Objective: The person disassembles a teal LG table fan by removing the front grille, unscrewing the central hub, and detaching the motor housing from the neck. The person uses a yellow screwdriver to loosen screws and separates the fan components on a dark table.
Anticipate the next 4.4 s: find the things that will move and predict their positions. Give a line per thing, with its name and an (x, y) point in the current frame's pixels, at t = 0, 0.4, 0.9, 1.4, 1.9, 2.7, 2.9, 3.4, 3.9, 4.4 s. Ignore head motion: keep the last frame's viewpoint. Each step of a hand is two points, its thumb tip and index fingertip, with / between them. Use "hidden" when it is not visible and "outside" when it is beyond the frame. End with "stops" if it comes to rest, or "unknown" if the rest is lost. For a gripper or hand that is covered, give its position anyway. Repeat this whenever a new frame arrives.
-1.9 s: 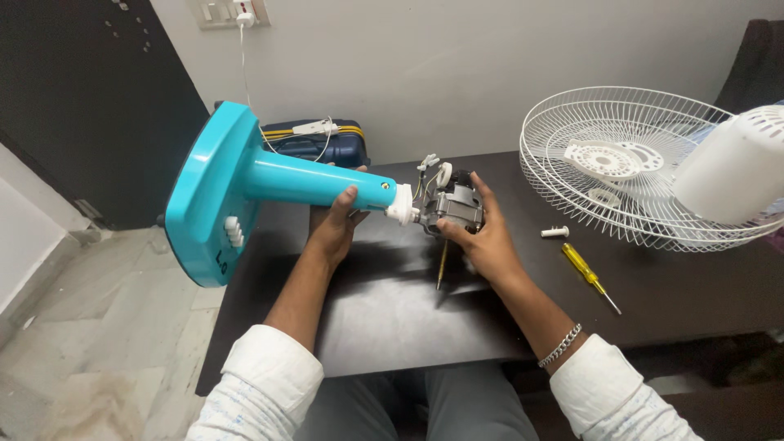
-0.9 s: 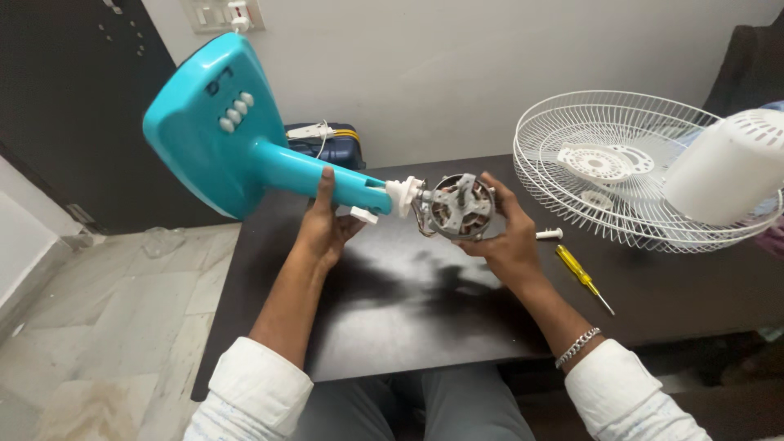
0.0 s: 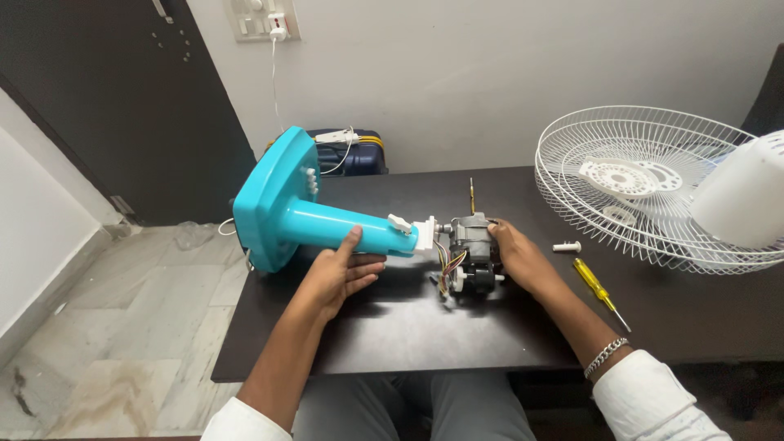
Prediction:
teal fan stand with exposed motor: (338, 228) (340, 226) (335, 226) (327, 238) (327, 240) (323, 233) (321, 234) (321, 237) (320, 236) (326, 242)
white wing knob bolt: (399, 223) (403, 224) (397, 232) (390, 241) stops
left hand: (356, 227)/(376, 251) (367, 251)/(346, 271) (417, 248)/(418, 230) (406, 255)/(403, 236) (407, 244)/(404, 228) (394, 253)/(408, 226) (386, 252)/(412, 225) (404, 254)/(403, 229) (402, 257)/(402, 208) (391, 272)/(353, 237)
right hand: (498, 224)/(489, 223) (472, 239)/(492, 208) (416, 271)/(424, 228) (409, 281)/(412, 238) (406, 279)/(420, 236) (405, 276)/(423, 237) (405, 268)/(423, 236) (408, 256)/(425, 241) (400, 235)/(404, 226) (380, 247)/(384, 224)

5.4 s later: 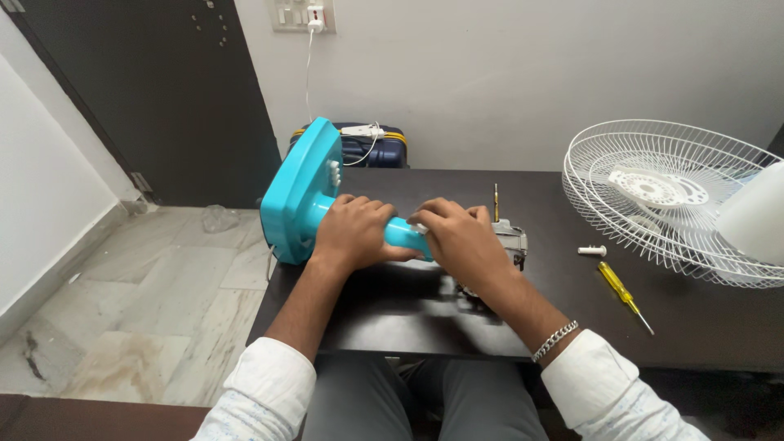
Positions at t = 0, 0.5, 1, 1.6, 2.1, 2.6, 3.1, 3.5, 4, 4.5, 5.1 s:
right hand: (427, 233)/(414, 224) (417, 244)/(421, 232) (439, 241)/(416, 227) (434, 243)/(412, 216) (418, 233)/(425, 212) (416, 240)/(410, 228) (424, 239)/(417, 228) (433, 239)/(418, 228) (421, 237)/(420, 220) (418, 235)/(421, 226) (430, 236)/(414, 223)

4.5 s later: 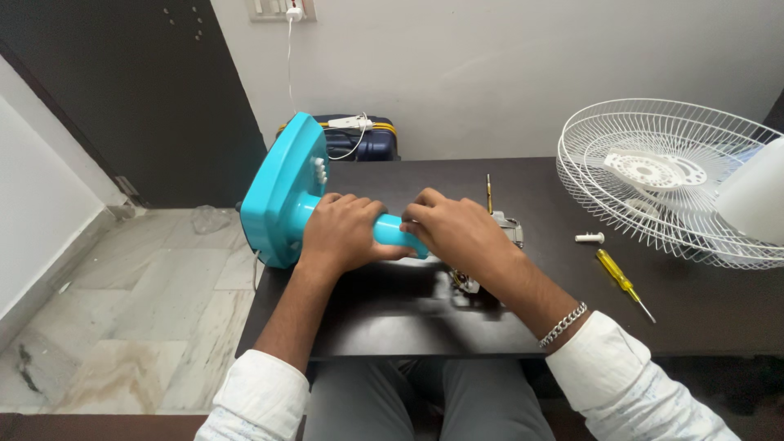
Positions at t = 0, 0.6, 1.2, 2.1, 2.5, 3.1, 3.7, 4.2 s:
white wing knob bolt: (413, 226) (410, 229) (418, 230) (422, 245) (489, 237) (635, 250) (608, 255) (609, 255)
right hand: (409, 231)/(412, 221) (421, 232)/(403, 219) (424, 226)/(403, 213) (418, 245)/(414, 243) (468, 244)/(457, 228) (632, 256)/(630, 242) (613, 268)/(607, 252) (594, 279)/(615, 268)

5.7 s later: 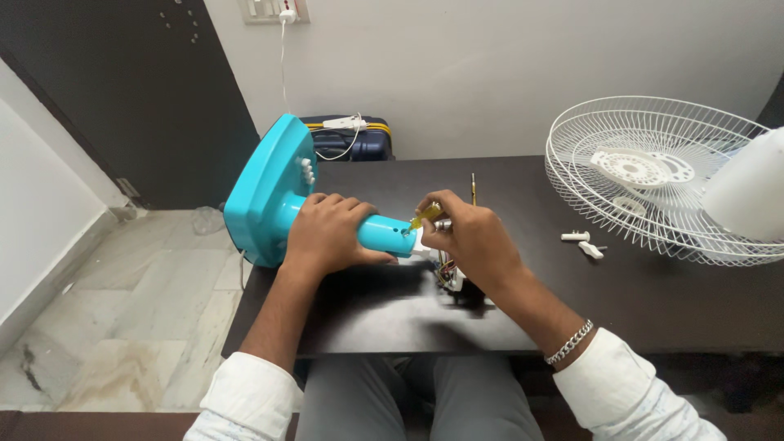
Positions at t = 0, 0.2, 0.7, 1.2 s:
yellow screwdriver: (424, 217) (424, 213) (418, 210) (416, 196)
left hand: (390, 266)/(369, 215) (391, 265)/(369, 215) (395, 262)/(373, 210) (414, 222)/(418, 186)
right hand: (420, 227)/(426, 206) (422, 224)/(427, 204) (415, 217)/(414, 183) (404, 197)/(408, 145)

